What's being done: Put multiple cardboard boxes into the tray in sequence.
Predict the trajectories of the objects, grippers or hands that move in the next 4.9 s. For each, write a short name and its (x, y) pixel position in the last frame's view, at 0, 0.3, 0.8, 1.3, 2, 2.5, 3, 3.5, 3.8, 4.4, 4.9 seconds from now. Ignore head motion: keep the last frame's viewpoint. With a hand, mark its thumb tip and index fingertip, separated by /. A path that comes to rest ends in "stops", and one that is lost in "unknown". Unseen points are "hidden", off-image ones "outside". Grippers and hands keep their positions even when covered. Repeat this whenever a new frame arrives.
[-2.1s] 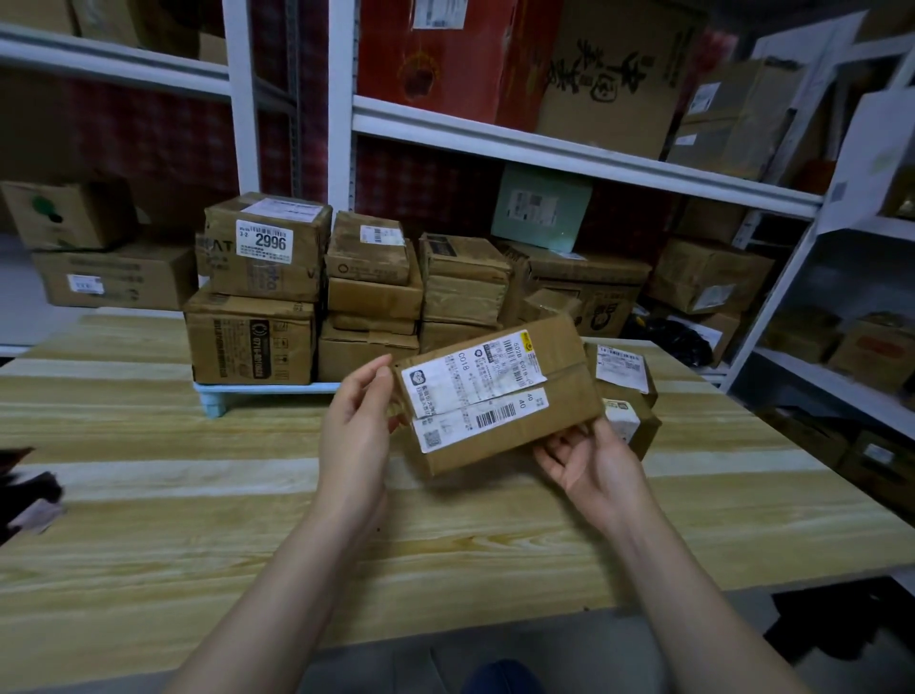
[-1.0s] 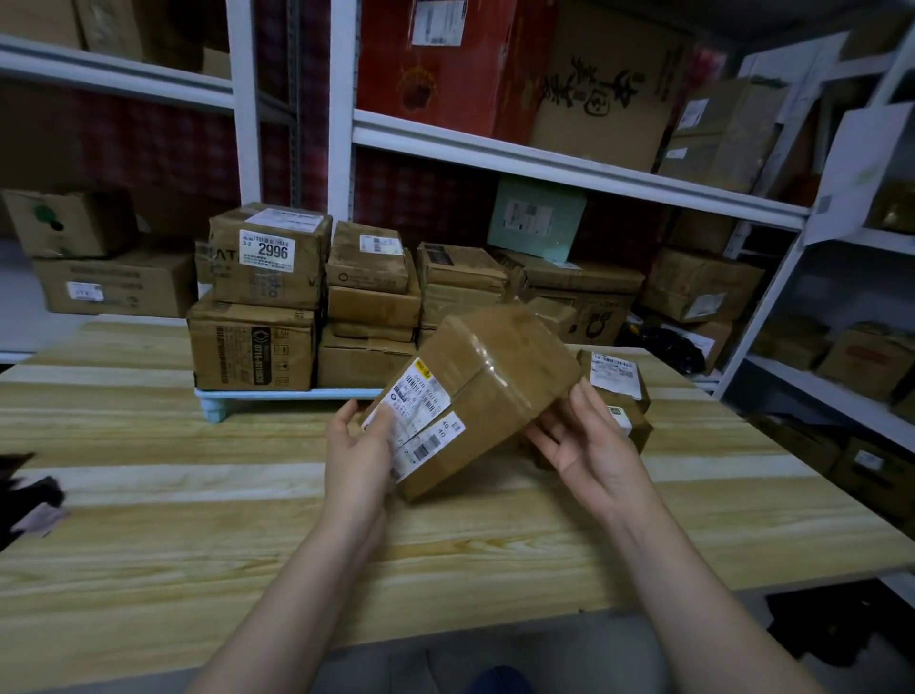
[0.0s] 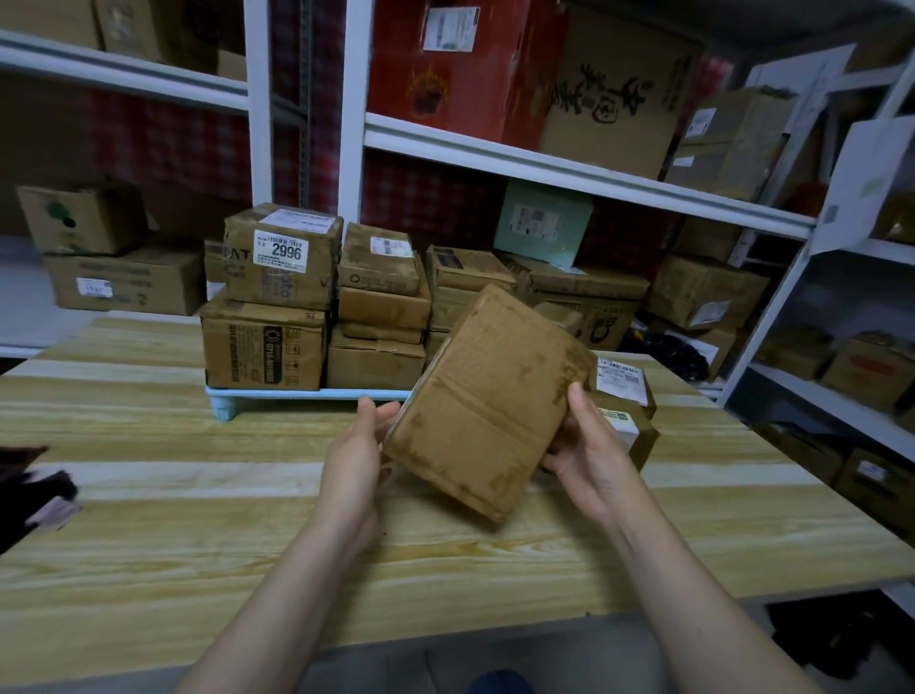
large stained cardboard box with white and yellow label: (489, 402) (497, 389) (463, 404) (460, 391) (465, 415) (462, 422) (462, 412) (455, 414) (451, 431) (464, 416) (554, 304)
left hand: (367, 398)/(409, 403) (380, 432)/(389, 393) (381, 392)/(374, 366) (360, 389)/(356, 365) (326, 409)/(359, 395) (325, 409)/(369, 425) (341, 405)/(382, 415) (377, 429)/(346, 408) (379, 420)/(340, 385) (380, 381)/(370, 346) (391, 313)/(383, 282)
right hand: (567, 385)/(541, 382) (575, 370)/(551, 373) (549, 398)/(520, 406) (556, 396)/(525, 405) (556, 405)/(521, 403) (554, 411)/(533, 403) (561, 417)/(540, 404) (554, 416)/(532, 409) (554, 419)/(542, 402) (540, 452)/(540, 397) (614, 366)/(606, 344)

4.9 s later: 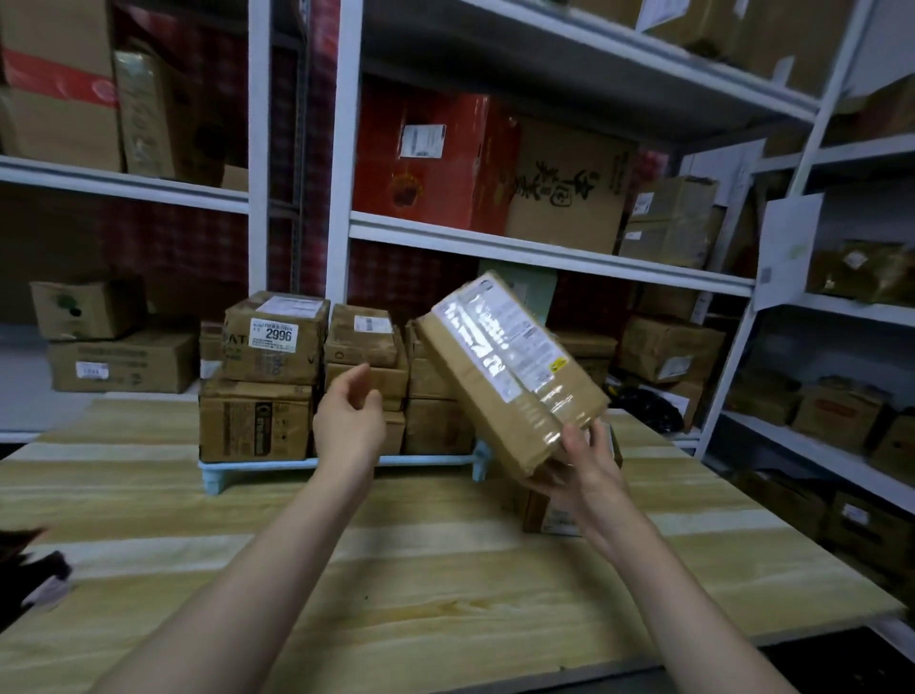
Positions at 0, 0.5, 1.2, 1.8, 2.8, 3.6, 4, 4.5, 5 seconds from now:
large stained cardboard box with white and yellow label: (509, 372) (481, 305) (450, 301) stops
small taped cardboard box with green-edged sticker: (550, 511) (550, 511) (550, 511) (550, 511) (537, 440) (507, 458) (508, 450) stops
left hand: (369, 386)/(362, 360) (401, 455)/(393, 444) (384, 455)/(391, 446) (457, 475)/(458, 457) (486, 457)/(496, 418) (454, 452)/(458, 445) (447, 448)/(463, 441) (450, 463)/(461, 440) (445, 463)/(451, 446)
right hand: (555, 424)/(561, 404) (458, 332)/(542, 305) (468, 325)/(493, 303) (577, 425)/(581, 418) (586, 460)/(566, 456) (565, 473)/(537, 479) (559, 476)/(547, 469) (556, 484)/(552, 472) (557, 483)/(549, 471)

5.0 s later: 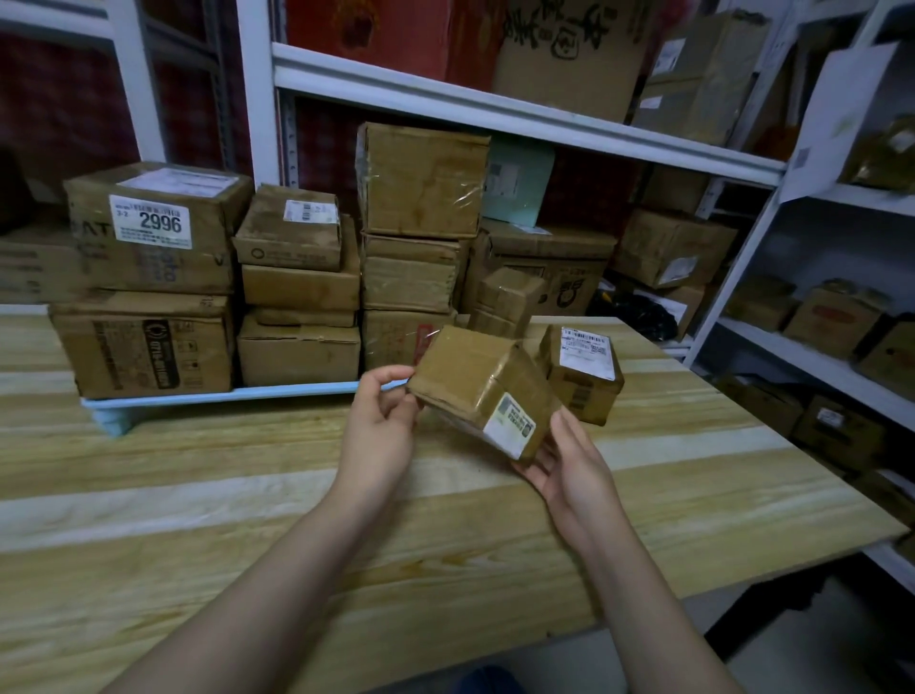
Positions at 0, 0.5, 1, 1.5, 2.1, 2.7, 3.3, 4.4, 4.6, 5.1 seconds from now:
small taped cardboard box with green-edged sticker: (483, 391) (477, 401) (479, 406) (484, 423) (480, 405) (474, 416) (449, 421) (335, 238) (307, 191) (310, 191)
left hand: (410, 395)/(417, 375) (393, 394)/(395, 375) (390, 400)/(382, 386) (392, 387)/(413, 393) (412, 390)/(412, 377) (413, 408)/(396, 375) (386, 389)/(374, 369) (282, 316)/(256, 273) (280, 349)/(274, 317) (293, 388)/(297, 372)
right hand: (550, 415)/(540, 399) (549, 418)/(541, 392) (550, 416)/(537, 403) (546, 410)/(534, 396) (549, 416)/(528, 409) (540, 415)/(525, 405) (516, 421)/(504, 401) (382, 261)/(380, 268) (334, 191)/(351, 217) (317, 189)/(324, 217)

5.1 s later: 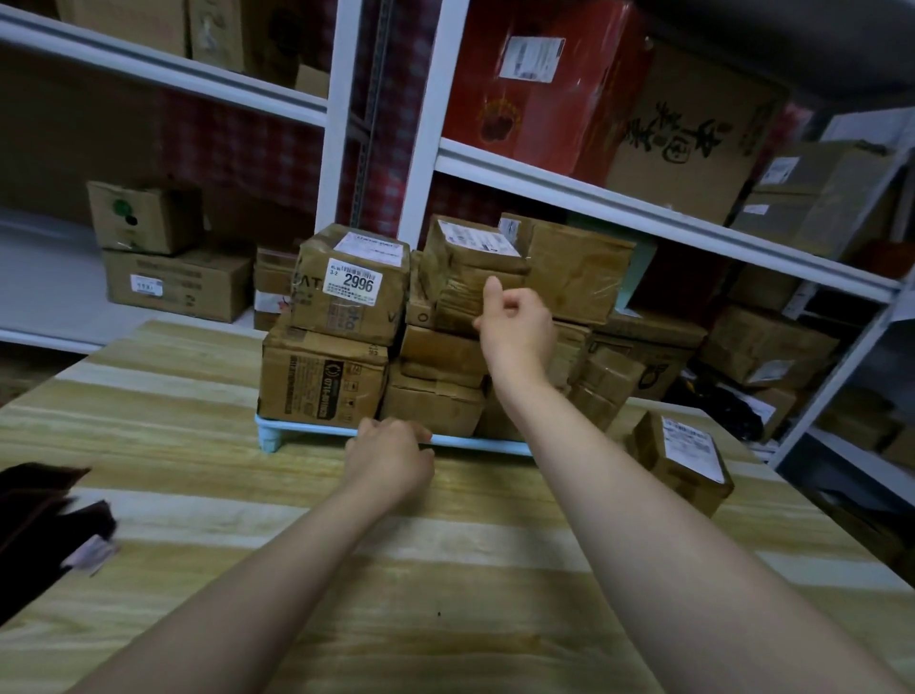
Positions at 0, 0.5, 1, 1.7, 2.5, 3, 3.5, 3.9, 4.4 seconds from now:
small cardboard box with printed barcodes and QR label: (682, 459) (682, 459) (670, 452) (675, 457) (608, 441) (612, 445) (603, 453) (615, 461) (587, 477)
left hand: (431, 439)/(430, 423) (429, 445)/(429, 431) (573, 519)/(570, 490) (600, 572)/(586, 518) (567, 457)/(575, 439) (565, 461)/(584, 444) (588, 495)/(573, 441) (567, 464)/(583, 452) (561, 449)/(558, 432)
right hand: (497, 276)/(492, 297) (477, 295)/(466, 290) (657, 463)/(689, 447) (653, 475)/(704, 484) (685, 490)/(668, 494) (683, 491)/(657, 481) (674, 485)/(645, 466) (666, 490)/(642, 469) (650, 503)/(655, 482)

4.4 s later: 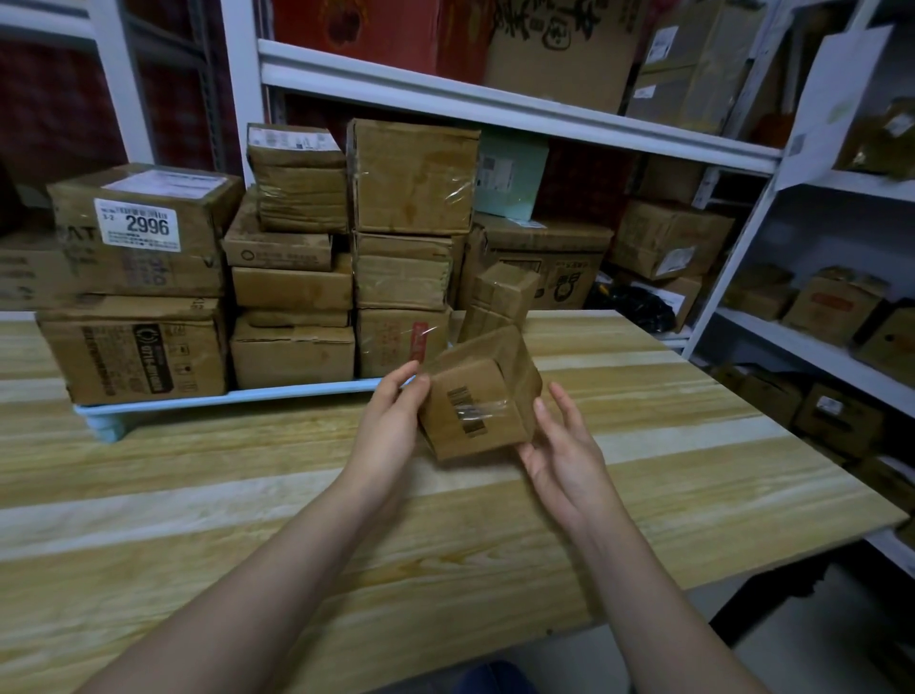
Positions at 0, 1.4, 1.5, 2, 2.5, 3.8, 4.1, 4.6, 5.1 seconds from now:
small cardboard box with printed barcodes and QR label: (479, 395) (464, 384) (470, 383) (470, 400) (431, 366) (173, 120) (172, 137) stops
left hand: (423, 372)/(425, 355) (386, 359)/(404, 368) (385, 367)/(411, 372) (411, 376)/(421, 397) (396, 377)/(375, 377) (123, 199)/(68, 140) (163, 301)/(90, 254) (413, 404)/(426, 394) (527, 465)/(497, 421)
right hand: (527, 407)/(540, 385) (514, 401)/(519, 378) (527, 397)/(523, 382) (541, 399)/(515, 398) (498, 388)/(480, 376) (179, 174)/(209, 132) (229, 209)/(228, 187) (513, 350)/(493, 363) (531, 350)/(558, 325)

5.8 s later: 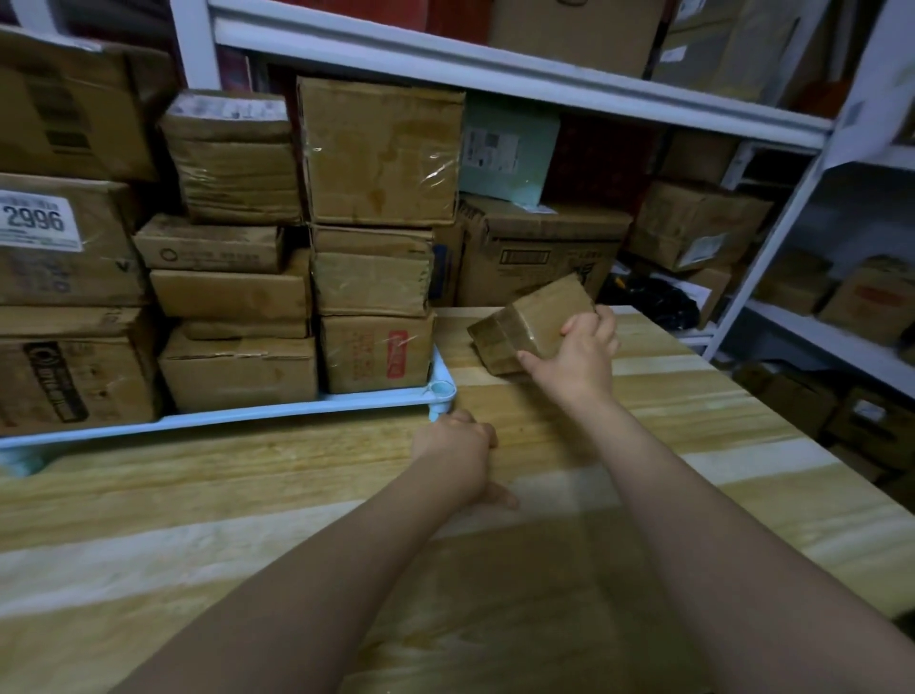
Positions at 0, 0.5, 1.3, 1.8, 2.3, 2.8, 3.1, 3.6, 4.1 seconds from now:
flat cardboard box with white and blue label: (535, 326) (570, 378) (524, 404) (523, 443) (513, 433) (512, 449) (509, 440) (502, 417) (493, 403)
left hand: (520, 500)/(495, 432) (521, 496)/(489, 437) (407, 417)/(433, 416) (433, 457)/(435, 421) (425, 468)/(427, 413) (402, 429)/(418, 414) (411, 426)/(421, 420) (411, 452)/(408, 414) (404, 455)/(411, 429)
right hand: (518, 353)/(566, 328) (561, 408)/(661, 381) (537, 497)/(590, 413) (577, 456)/(570, 423) (610, 445)/(569, 423) (608, 448)/(561, 429) (613, 448)/(558, 428) (570, 460)/(557, 423) (600, 452)/(558, 433)

